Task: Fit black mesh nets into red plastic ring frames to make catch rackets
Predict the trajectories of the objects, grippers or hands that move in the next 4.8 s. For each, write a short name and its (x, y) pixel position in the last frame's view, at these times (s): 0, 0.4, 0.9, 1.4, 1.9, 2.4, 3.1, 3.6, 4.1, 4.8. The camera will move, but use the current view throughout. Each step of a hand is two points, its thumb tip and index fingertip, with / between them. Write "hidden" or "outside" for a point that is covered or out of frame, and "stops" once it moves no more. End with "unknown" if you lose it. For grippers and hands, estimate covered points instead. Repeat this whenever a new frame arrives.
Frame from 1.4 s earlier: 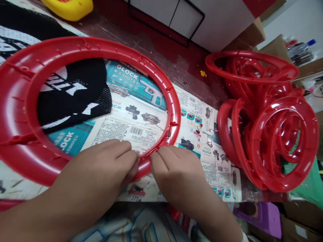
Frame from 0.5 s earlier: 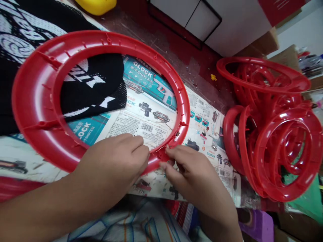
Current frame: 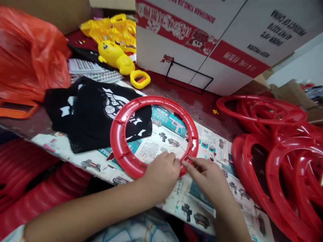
red plastic ring frame: (154, 138) (166, 144) (184, 160) (172, 157) (172, 157) (172, 157) (172, 157) (172, 157) (164, 150) (163, 150)
black mesh net with white logo: (103, 113) (103, 113) (111, 118) (135, 139) (178, 177) (171, 178) (147, 181) (155, 163) (156, 157) (158, 157)
left hand: (176, 167)/(178, 167) (149, 149)/(154, 144) (110, 100)/(109, 107) unknown
right hand: (183, 162)/(183, 165) (195, 148)/(201, 143) (213, 145)/(221, 138) (203, 101)/(179, 125) (221, 203)/(175, 183) outside/(190, 177) (181, 181)/(186, 164) (183, 126)/(185, 130) (179, 118)/(179, 122) (180, 118)/(180, 123)

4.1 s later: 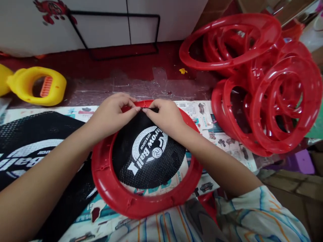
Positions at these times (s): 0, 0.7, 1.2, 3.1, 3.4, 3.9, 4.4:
black mesh net with white logo: (149, 151) (147, 150) (146, 148) (151, 145) stops
right hand: (145, 108)/(148, 113) (146, 107)/(150, 112) (155, 106)/(156, 111) (159, 105)/(160, 109) (164, 105)/(163, 109) (167, 105)/(166, 109) (168, 105)/(167, 108)

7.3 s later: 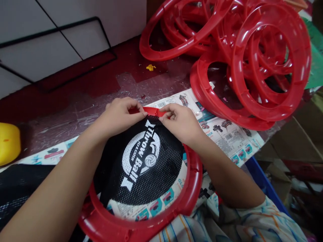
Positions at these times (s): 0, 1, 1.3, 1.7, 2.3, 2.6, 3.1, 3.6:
red plastic ring frame: (142, 179) (141, 178) (145, 179) (146, 177) (158, 182) (157, 178) (152, 174) (150, 176)
right hand: (162, 118)/(158, 113) (163, 115)/(158, 108) (164, 113)/(158, 109) (172, 128)/(170, 118) (166, 137)/(162, 137) (166, 133)/(159, 133) (163, 124)/(158, 121) (169, 120)/(162, 118)

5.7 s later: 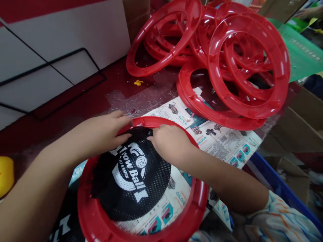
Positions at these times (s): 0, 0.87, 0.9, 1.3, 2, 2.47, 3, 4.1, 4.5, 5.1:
left hand: (130, 132)/(130, 128) (145, 125)/(144, 127) (146, 125)/(144, 127) (146, 124)/(142, 127) (144, 122)/(144, 123) (146, 129)/(156, 126) (144, 131)/(156, 126) (148, 128)/(149, 128) (149, 124)/(147, 127) (149, 123)/(147, 125)
right hand: (151, 136)/(156, 139) (154, 130)/(146, 129) (154, 130)/(146, 128) (157, 127)/(150, 127) (160, 126)/(154, 121) (165, 127)/(160, 123) (164, 126)/(158, 124) (157, 132)/(149, 131) (160, 128)/(153, 129) (159, 127)/(154, 127)

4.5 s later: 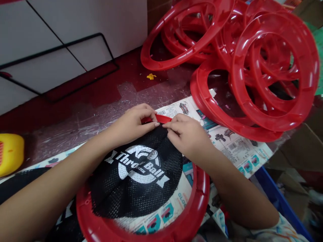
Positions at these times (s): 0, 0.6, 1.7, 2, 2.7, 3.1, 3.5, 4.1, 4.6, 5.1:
black mesh net with white logo: (137, 169) (138, 171) (132, 177) (132, 176) (132, 176) (132, 175) (131, 175) (136, 177) stops
left hand: (159, 123)/(156, 125) (159, 122)/(157, 123) (157, 128)/(157, 129) (157, 126)/(153, 128) (156, 124)/(153, 127) (156, 123)/(153, 128) (156, 131)/(159, 130) (139, 129)/(143, 121) (154, 123)/(152, 127) (153, 119)/(149, 124)
right hand: (170, 128)/(162, 128) (169, 127)/(163, 126) (162, 138)/(161, 140) (166, 135)/(160, 132) (168, 133)/(161, 132) (167, 134)/(160, 133) (169, 135)/(170, 140) (157, 134)/(160, 136) (163, 128)/(158, 124) (163, 126)/(158, 125)

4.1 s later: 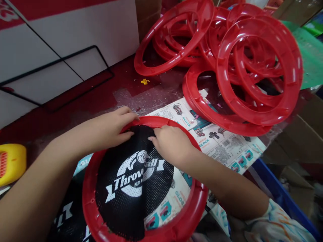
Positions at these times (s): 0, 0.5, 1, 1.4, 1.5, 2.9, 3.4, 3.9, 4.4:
red plastic ring frame: (145, 182) (145, 181) (144, 183) (144, 183) (143, 182) (138, 184) stops
left hand: (135, 131)/(138, 123) (148, 125)/(147, 128) (148, 121)/(143, 126) (147, 121)/(144, 125) (147, 121)/(144, 125) (144, 119)/(147, 121) (141, 114)/(146, 116) (148, 127)/(145, 128) (147, 121)/(145, 125)
right hand: (152, 135)/(156, 137) (158, 128)/(153, 126) (158, 127)/(153, 126) (156, 124)/(154, 126) (156, 125)/(153, 126) (156, 134)/(159, 136) (156, 139)/(153, 143) (160, 133)/(151, 133) (158, 129)/(151, 127)

